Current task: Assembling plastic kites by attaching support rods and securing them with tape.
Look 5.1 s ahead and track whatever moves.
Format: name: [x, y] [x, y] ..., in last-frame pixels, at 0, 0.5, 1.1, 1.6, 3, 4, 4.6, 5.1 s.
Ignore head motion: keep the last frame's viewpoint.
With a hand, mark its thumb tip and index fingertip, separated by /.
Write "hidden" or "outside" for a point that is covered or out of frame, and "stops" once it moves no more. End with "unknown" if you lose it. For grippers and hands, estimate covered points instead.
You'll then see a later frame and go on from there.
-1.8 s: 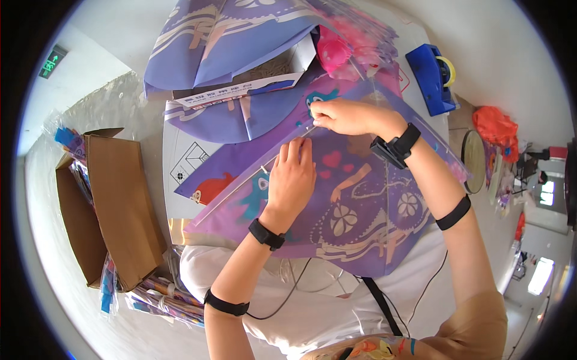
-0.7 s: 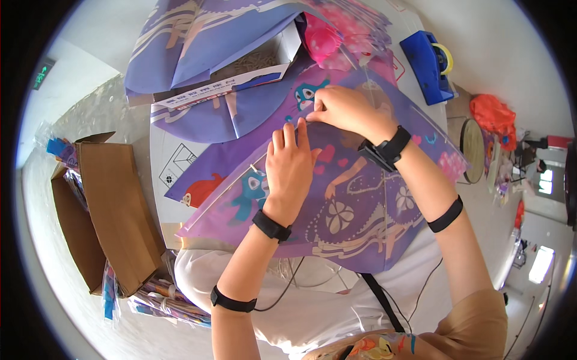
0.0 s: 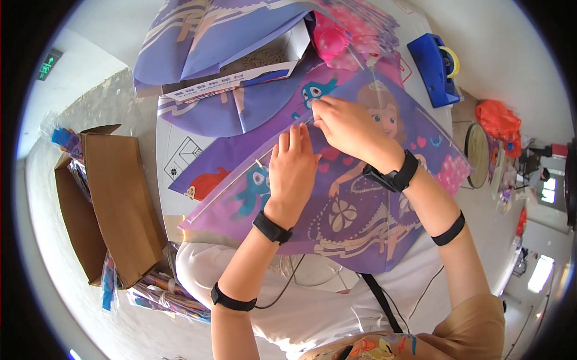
purple princess-print plastic kite: [353, 180] [351, 179] [353, 178] [355, 177] [351, 177] [460, 283] [469, 320] [458, 323]
thin white support rod: [255, 162] [256, 162] [258, 161] [258, 160] [302, 131] hidden [415, 358] [412, 356]
left hand: [316, 155]/[304, 124] [316, 157]/[305, 125] [322, 152]/[311, 118] [326, 148]/[312, 115] [289, 144]/[281, 117] [414, 324]/[410, 318] [425, 352]/[421, 347] [426, 351]/[419, 347]
right hand: [320, 119]/[325, 116] [315, 108]/[325, 107] [319, 109]/[330, 109] [351, 91]/[367, 79] [333, 115]/[336, 105] [410, 316]/[431, 320] [426, 343]/[437, 355] [422, 340]/[430, 351]

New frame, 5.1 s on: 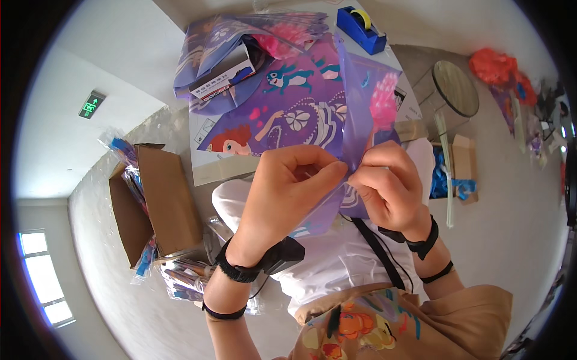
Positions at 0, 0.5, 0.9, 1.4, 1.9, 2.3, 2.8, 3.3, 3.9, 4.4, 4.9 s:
purple princess-print plastic kite: [359, 126] [348, 141] [348, 139] [338, 137] [330, 136] [326, 144] [316, 141] [313, 141] [304, 146] [299, 148] [298, 152]
thin white support rod: [336, 188] [340, 196] [347, 191] [342, 184] hidden hidden hidden hidden [329, 166] [326, 158] [328, 157]
left hand: [339, 167]/[338, 172] [342, 165]/[339, 175] [338, 164]/[335, 172] [340, 200]/[331, 182] [326, 175]/[318, 172] [321, 169]/[311, 170] [315, 161]/[305, 163] [314, 161]/[302, 162] [316, 192]/[309, 180] [314, 186]/[307, 179] [309, 184]/[309, 177]
right hand: [357, 181]/[354, 176] [357, 184]/[361, 184] [361, 184]/[363, 188] [351, 180]/[364, 175] [338, 187]/[350, 187] [325, 208]/[331, 211] [319, 225]/[322, 228] [319, 228]/[327, 221] [345, 167]/[351, 138] [344, 161]/[349, 121] [340, 159]/[343, 113]

